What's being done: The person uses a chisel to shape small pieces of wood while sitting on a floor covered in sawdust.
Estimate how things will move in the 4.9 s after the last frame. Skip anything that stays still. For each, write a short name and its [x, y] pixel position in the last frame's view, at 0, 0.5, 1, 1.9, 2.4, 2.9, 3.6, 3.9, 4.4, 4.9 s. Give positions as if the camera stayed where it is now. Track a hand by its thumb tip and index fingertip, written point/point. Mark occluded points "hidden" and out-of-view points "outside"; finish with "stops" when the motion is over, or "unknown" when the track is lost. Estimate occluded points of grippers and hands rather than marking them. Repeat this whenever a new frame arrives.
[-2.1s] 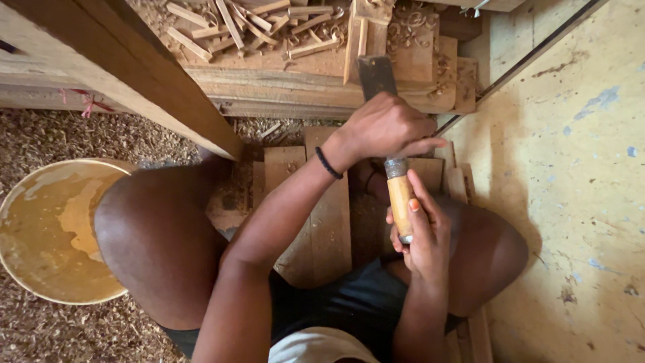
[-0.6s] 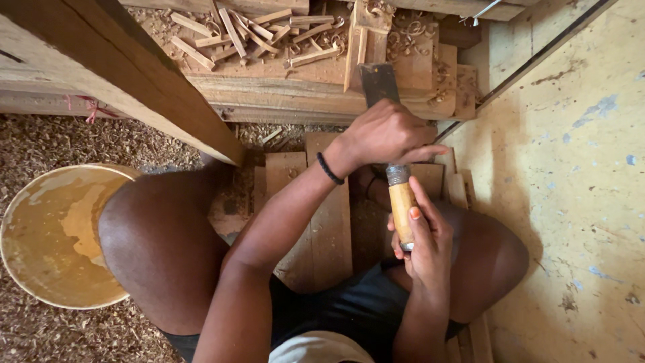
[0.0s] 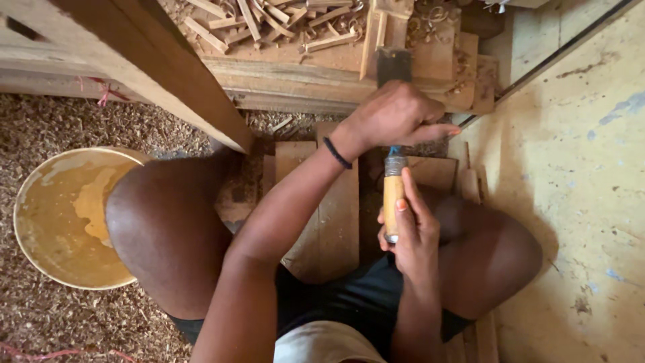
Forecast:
wide chisel with wooden handle: [395, 147] [396, 144] [406, 114] [421, 153] [411, 154] [413, 149] [410, 160] [456, 178] [450, 188] [442, 190]
left hand: [456, 133]/[417, 124] [457, 125]/[423, 121] [476, 93]/[441, 90] [478, 156]/[446, 144] [476, 146]/[437, 142] [475, 139]/[434, 136] [456, 142]/[444, 126] [287, 92]/[288, 102] [264, 133]/[260, 140] [267, 127]/[260, 130]
right hand: [401, 201]/[403, 172] [401, 197]/[401, 168] [410, 159]/[407, 133] [438, 199]/[426, 174] [441, 204]/[424, 178] [436, 200]/[420, 174] [425, 213]/[419, 187] [445, 225]/[459, 199] [441, 232]/[458, 208] [437, 237]/[451, 212]

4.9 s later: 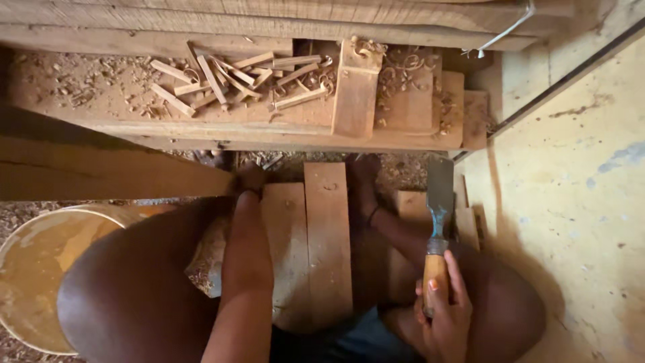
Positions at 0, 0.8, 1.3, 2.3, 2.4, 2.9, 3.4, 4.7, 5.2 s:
wide chisel with wooden handle: [437, 230] [430, 232] [429, 232] [433, 226] [430, 227] [427, 229] [426, 232] [428, 233] [442, 211]
small wooden peg: hidden hidden hidden [269, 133] [282, 113] [307, 99] [334, 84] hidden [353, 80]
left hand: [261, 161]/[255, 164] [263, 171]/[255, 168] [261, 166]/[250, 157] [287, 168]/[273, 136] [303, 158]/[290, 121] [345, 90]/[349, 68] [325, 76]/[338, 65] [359, 74]/[332, 75] [358, 71]/[335, 66]
right hand: [433, 283]/[448, 253] [433, 285]/[439, 259] [432, 286]/[441, 257] [430, 277]/[440, 247] [429, 276]/[437, 245] [425, 278]/[432, 251] [425, 280]/[432, 255] [425, 284]/[434, 257] [432, 268]/[445, 240]

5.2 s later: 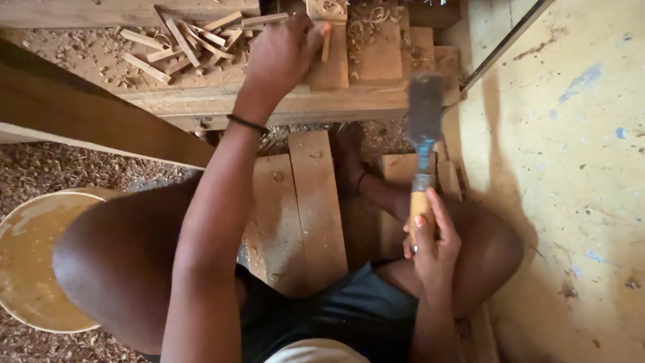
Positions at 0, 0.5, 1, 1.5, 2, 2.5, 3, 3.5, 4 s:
wide chisel with wooden handle: [423, 164] [407, 157] [415, 157] [376, 157] [376, 155] [373, 155] [369, 150] [368, 138] [365, 111]
left hand: [329, 33]/[306, 31] [337, 61]/[323, 36] [383, 100]/[358, 25] [418, 150]/[391, 141] [417, 143]/[385, 139] [416, 125]/[387, 130] [415, 128]/[381, 126] [410, 109]/[386, 112] [409, 91]/[391, 83]
right hand: [418, 219]/[428, 192] [413, 207]/[425, 177] [428, 212]/[434, 180] [401, 212]/[401, 181] [402, 206]/[401, 177] [393, 210]/[398, 176] [377, 208]/[389, 171] [377, 194]/[385, 157] [376, 160]/[385, 129]

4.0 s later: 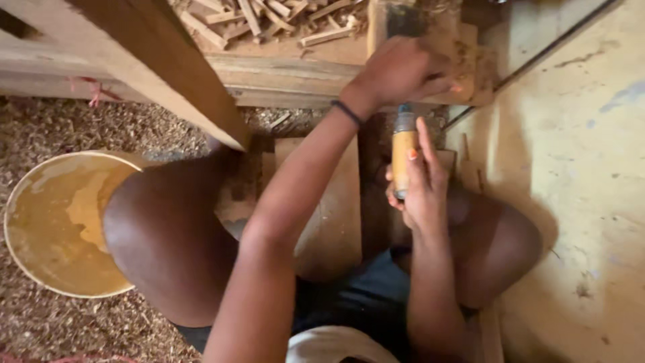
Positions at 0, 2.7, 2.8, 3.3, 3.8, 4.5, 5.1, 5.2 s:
wide chisel with wooden handle: [404, 102] [431, 141] [427, 140] [425, 149] [421, 153] [415, 152] [412, 146] [411, 146]
left hand: [453, 86]/[433, 77] outside [370, 4]/outside [369, 52]/outside [377, 54]/[374, 19] [464, 155]/[439, 141] [464, 132]/[442, 132] [463, 132]/[442, 130]
right hand: [413, 152]/[421, 122] [417, 190]/[432, 164] [416, 189]/[432, 162] [413, 199]/[433, 172] [414, 204]/[431, 177] [435, 204]/[431, 174] [431, 198]/[429, 167] [427, 199]/[428, 167]

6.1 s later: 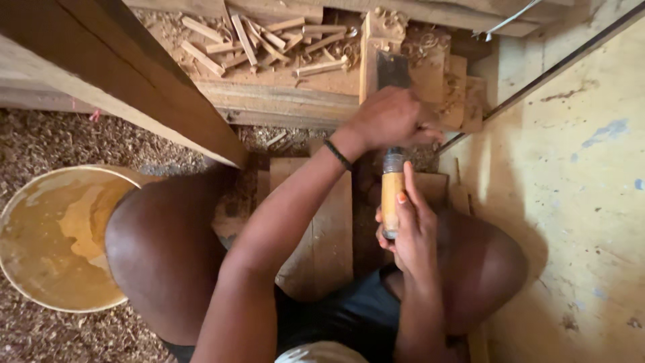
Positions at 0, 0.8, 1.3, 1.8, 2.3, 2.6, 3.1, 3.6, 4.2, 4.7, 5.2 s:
wide chisel with wooden handle: [393, 146] [411, 139] [402, 149] [411, 148] [426, 182] [422, 187] [416, 178] [410, 176] [401, 169] [394, 134] [448, 145]
left hand: [441, 138]/[428, 132] [383, 93]/[373, 68] [381, 90]/[374, 57] [374, 87]/[366, 65] [464, 167]/[460, 135] [463, 180]/[435, 169] [460, 164]/[429, 159] [454, 156]/[434, 154] [444, 150]/[421, 147] [435, 118]/[422, 111] [380, 76]/[370, 59]
right hand: [401, 195]/[404, 164] [412, 186]/[422, 157] [391, 192]/[391, 178] [410, 195]/[404, 183] [442, 231]/[442, 201] [443, 239]/[437, 206] [441, 229]/[434, 198] [430, 227]/[429, 195] [407, 227]/[416, 190] [397, 183]/[405, 149] [436, 204]/[454, 173]

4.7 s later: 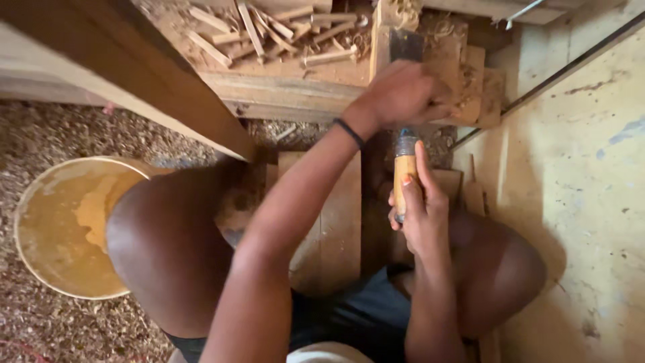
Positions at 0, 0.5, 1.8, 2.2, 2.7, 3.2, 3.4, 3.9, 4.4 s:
wide chisel with wooden handle: [405, 128] [463, 140] [451, 169] [424, 171] [419, 167] [413, 151] [411, 137] [402, 126] [462, 148]
left hand: [449, 112]/[436, 105] [391, 68]/[381, 50] [472, 144]/[471, 92] [483, 172]/[461, 154] [480, 163]/[437, 153] [478, 142]/[441, 137] [478, 130]/[438, 126] [463, 116]/[447, 108] [391, 69]/[379, 41]
right hand: [407, 179]/[417, 144] [448, 201]/[468, 169] [461, 227]/[466, 199] [455, 223]/[447, 195] [444, 220]/[439, 190] [425, 206]/[428, 175] [423, 192]/[426, 162] [410, 173]/[419, 146] [459, 195]/[473, 168]

